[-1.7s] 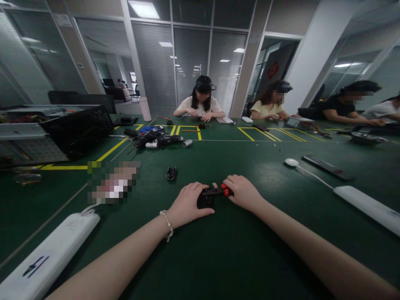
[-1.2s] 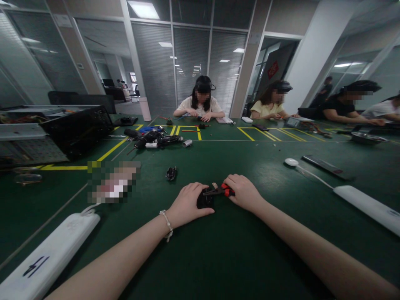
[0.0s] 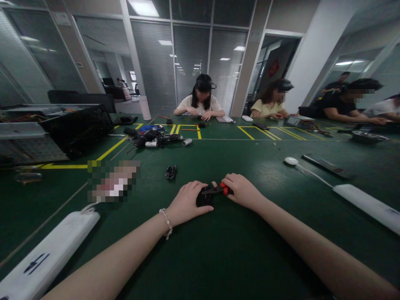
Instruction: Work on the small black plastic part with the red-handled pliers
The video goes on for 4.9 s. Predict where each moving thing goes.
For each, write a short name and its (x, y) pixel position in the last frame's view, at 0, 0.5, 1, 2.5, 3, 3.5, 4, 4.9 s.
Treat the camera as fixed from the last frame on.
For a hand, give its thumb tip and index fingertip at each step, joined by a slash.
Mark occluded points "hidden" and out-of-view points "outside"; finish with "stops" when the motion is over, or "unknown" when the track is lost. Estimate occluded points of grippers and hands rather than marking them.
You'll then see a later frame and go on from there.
right hand: (227, 193)/(223, 185) (231, 194)/(221, 183) (231, 192)/(225, 185) (230, 191)/(221, 183) (230, 191)/(223, 185) (230, 191)/(222, 184) (231, 191)/(222, 184) (227, 184)/(218, 180)

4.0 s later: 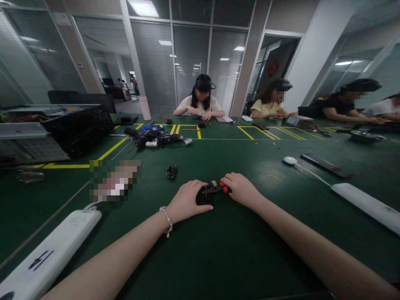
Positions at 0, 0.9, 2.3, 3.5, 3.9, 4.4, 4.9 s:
left hand: (214, 209)/(210, 187) (212, 202)/(208, 181) (209, 201)/(206, 180) (208, 202)/(205, 180) stops
right hand: (231, 190)/(222, 183) (227, 183)/(218, 179) stops

